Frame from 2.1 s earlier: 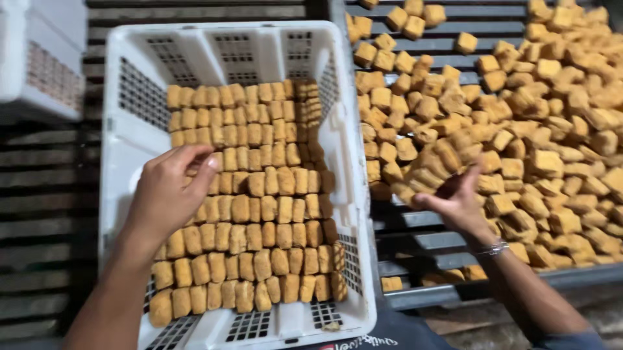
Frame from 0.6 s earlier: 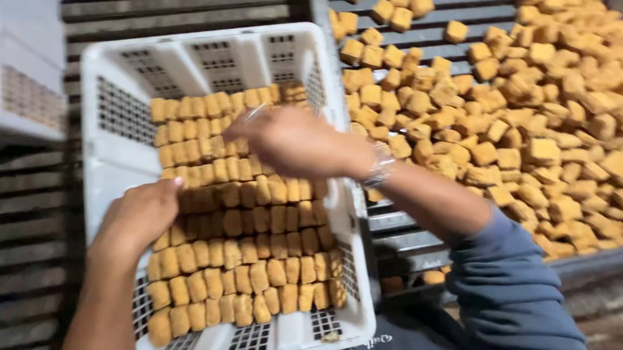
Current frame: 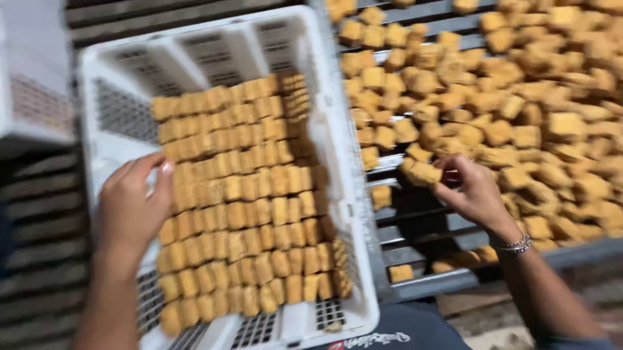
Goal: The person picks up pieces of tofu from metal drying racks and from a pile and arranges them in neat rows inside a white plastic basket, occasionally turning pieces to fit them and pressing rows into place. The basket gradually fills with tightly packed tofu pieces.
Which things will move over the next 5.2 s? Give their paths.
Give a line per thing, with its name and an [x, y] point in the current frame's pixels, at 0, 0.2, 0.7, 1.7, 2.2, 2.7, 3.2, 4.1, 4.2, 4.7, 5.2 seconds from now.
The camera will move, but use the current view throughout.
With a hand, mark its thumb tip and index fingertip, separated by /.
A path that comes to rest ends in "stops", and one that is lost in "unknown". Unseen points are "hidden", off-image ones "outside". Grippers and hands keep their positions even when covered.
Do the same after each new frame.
stack of fried tofu pieces: [424, 174] [485, 184] [437, 176] [411, 179] [445, 152] [457, 84] [450, 60] [282, 149] [280, 154] [286, 155] [286, 155]
left hand: [166, 166]/[160, 157] [203, 183]/[191, 167] [207, 193]/[190, 168] [208, 199]/[194, 172] [210, 199]/[195, 173] [214, 198]/[199, 172] [241, 177]/[233, 156] [255, 145]/[253, 148] [252, 153]/[250, 149] [251, 168]/[245, 142] [246, 168]/[240, 143]
right hand: [437, 183]/[442, 171] [486, 198]/[500, 187] [426, 191]/[438, 175] [409, 192]/[411, 182] [442, 172]/[446, 151] [439, 99]/[476, 64] [429, 87]/[461, 30] [281, 149]/[286, 140] [281, 154]/[282, 147] [399, 121]/[394, 104] [483, 149]/[488, 137]

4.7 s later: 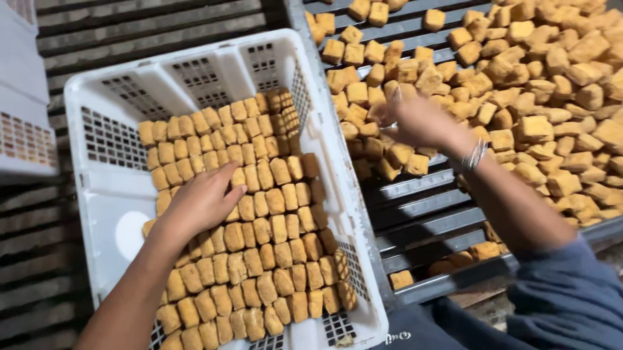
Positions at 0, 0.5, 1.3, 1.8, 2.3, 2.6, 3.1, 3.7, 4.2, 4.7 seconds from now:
stack of fried tofu pieces: hidden [469, 151] [430, 139] [440, 156] [388, 191] [391, 180] [381, 138] [219, 104] [187, 186] [188, 182]
left hand: [241, 187]/[233, 162] [236, 188]/[229, 163] [236, 190]/[229, 164] [238, 189]/[230, 163] [237, 190]/[229, 163] [238, 190]/[229, 164] [245, 185]/[237, 161] [100, 112]/[118, 105] [177, 135]/[169, 165] [182, 160]/[178, 169]
right hand: [382, 132]/[376, 116] [461, 154]/[465, 143] [423, 157]/[426, 136] [422, 172]/[443, 145] [390, 210]/[389, 190] [389, 198]/[389, 182] [376, 160]/[381, 130] [245, 150]/[218, 96] [208, 181]/[208, 179] [211, 176]/[207, 172]

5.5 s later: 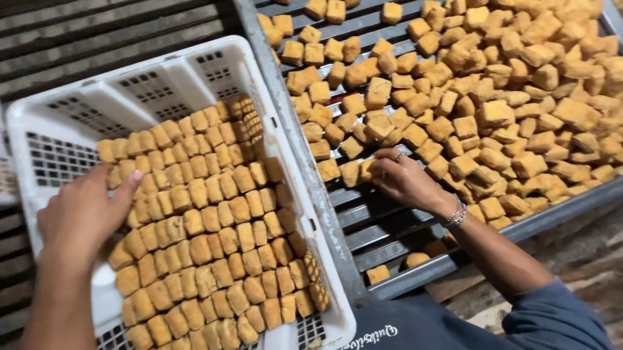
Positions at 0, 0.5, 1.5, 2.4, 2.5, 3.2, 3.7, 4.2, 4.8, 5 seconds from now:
stack of fried tofu pieces: [370, 170] [406, 98] [387, 131] [409, 159] [403, 171] [277, 104] [226, 151] [231, 154] stops
handful of loose fried tofu cubes: hidden hidden hidden hidden hidden hidden hidden hidden [334, 134] [343, 158]
left hand: [140, 175]/[109, 173] [141, 184]/[111, 177] [149, 190]/[119, 182] [154, 183]/[129, 170] [159, 181]/[136, 168] [185, 145]/[183, 138] [208, 141]/[210, 150] [202, 167]/[203, 149] [202, 174]/[198, 149] [199, 173]/[193, 149]
right hand: [374, 181]/[372, 170] [404, 109]/[419, 89] [385, 151]/[395, 116] [407, 178]/[426, 137] [402, 193]/[418, 158] [298, 149]/[270, 100] [251, 155]/[216, 152] [231, 161]/[242, 153] [311, 120]/[319, 111] [342, 187]/[333, 155]

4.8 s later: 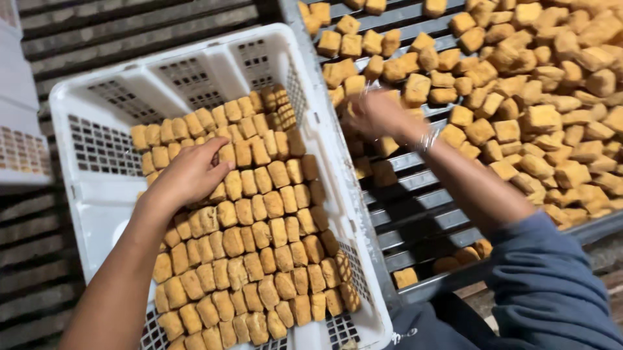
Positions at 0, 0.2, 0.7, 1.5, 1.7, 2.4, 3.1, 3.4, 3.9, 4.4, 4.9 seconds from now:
handful of loose fried tofu cubes: [368, 131] [375, 157] [398, 171] [398, 171] [398, 171] hidden hidden hidden hidden hidden hidden
stack of fried tofu pieces: hidden hidden [445, 154] [429, 140] [399, 139] [373, 151] [400, 167] [409, 162] [392, 173] [394, 154] [168, 120]
left hand: [231, 164]/[227, 139] [229, 163]/[222, 139] [226, 164]/[220, 137] [227, 164]/[220, 138] [225, 165]/[219, 139] [226, 165]/[221, 137] [227, 163]/[220, 137] [228, 162]/[222, 137] [227, 160]/[220, 135] [202, 131]/[197, 125] [56, 92]/[78, 88]
right hand: [342, 114]/[351, 106] [368, 185]/[362, 152] [455, 167]/[441, 149] [420, 155]/[427, 134] [401, 157]/[404, 127] [368, 174]/[378, 139] [392, 189]/[404, 158] [397, 182]/[412, 155] [377, 196]/[403, 164] [382, 179]/[414, 134] [189, 150]/[154, 107]

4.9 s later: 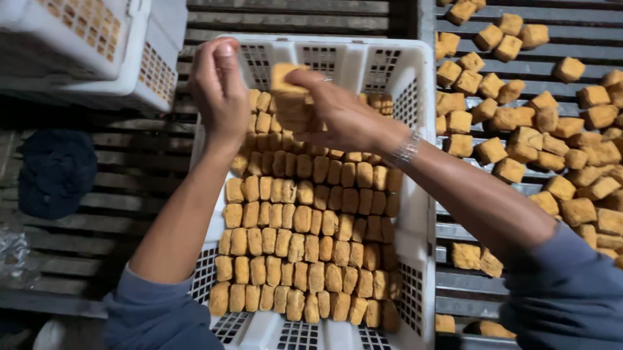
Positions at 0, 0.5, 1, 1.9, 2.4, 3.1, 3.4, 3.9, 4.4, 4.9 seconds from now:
stack of fried tofu pieces: [292, 97] [269, 134] [268, 137] hidden hidden hidden hidden hidden hidden hidden
stack of fried tofu pieces: hidden hidden hidden [508, 172] [517, 216] [478, 264] [456, 261] [506, 210] [499, 138] [532, 129]
left hand: [226, 46]/[238, 47] [283, 86]/[263, 113] [243, 146]/[256, 138] [294, 130]/[274, 137] [282, 110]/[268, 98] [287, 114]/[275, 99] [286, 118]/[272, 103] [282, 123]/[272, 105] [288, 126]/[280, 107] [298, 125]/[287, 104]
right hand: [299, 129]/[284, 83] [294, 149]/[289, 144] [284, 142]/[281, 141] [510, 175]/[502, 163] [517, 238]/[528, 218] [481, 286]/[484, 262] [468, 282]/[465, 268] [485, 224]/[517, 196] [477, 158]/[502, 120] [492, 148]/[583, 110]

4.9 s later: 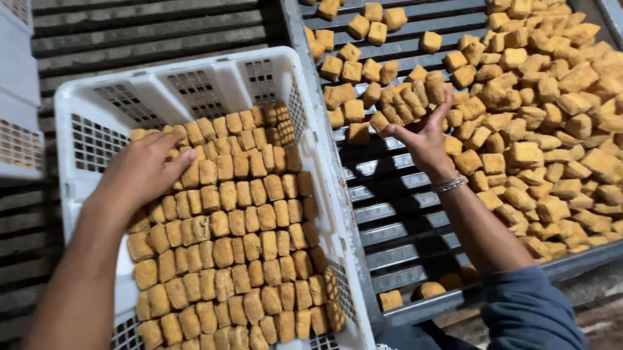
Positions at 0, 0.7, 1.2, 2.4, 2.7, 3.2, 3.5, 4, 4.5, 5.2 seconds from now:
stack of fried tofu pieces: [409, 101] [242, 90] [262, 131] hidden hidden hidden hidden hidden hidden hidden
handful of loose fried tofu cubes: hidden hidden hidden [308, 53] [338, 126] [349, 181] [362, 213] [372, 208] stops
stack of fried tofu pieces: hidden hidden hidden hidden hidden hidden hidden [435, 182] [417, 194] [416, 160]
left hand: [195, 153]/[180, 134] [212, 114]/[217, 114] [237, 119]/[235, 121] [225, 150]/[219, 134] [224, 151]/[219, 133] [220, 148]/[215, 130] [222, 149]/[216, 130] [228, 146]/[221, 122] [229, 148]/[218, 122] [227, 152]/[217, 123]
right hand: [384, 126]/[441, 76] [256, 124]/[225, 83] [269, 129]/[250, 117] [286, 68]/[282, 32] [327, 131]/[325, 115] [330, 198]/[319, 160] [376, 223]/[367, 196] [428, 189]/[436, 177] [410, 209]/[426, 189] [402, 175]/[423, 148]

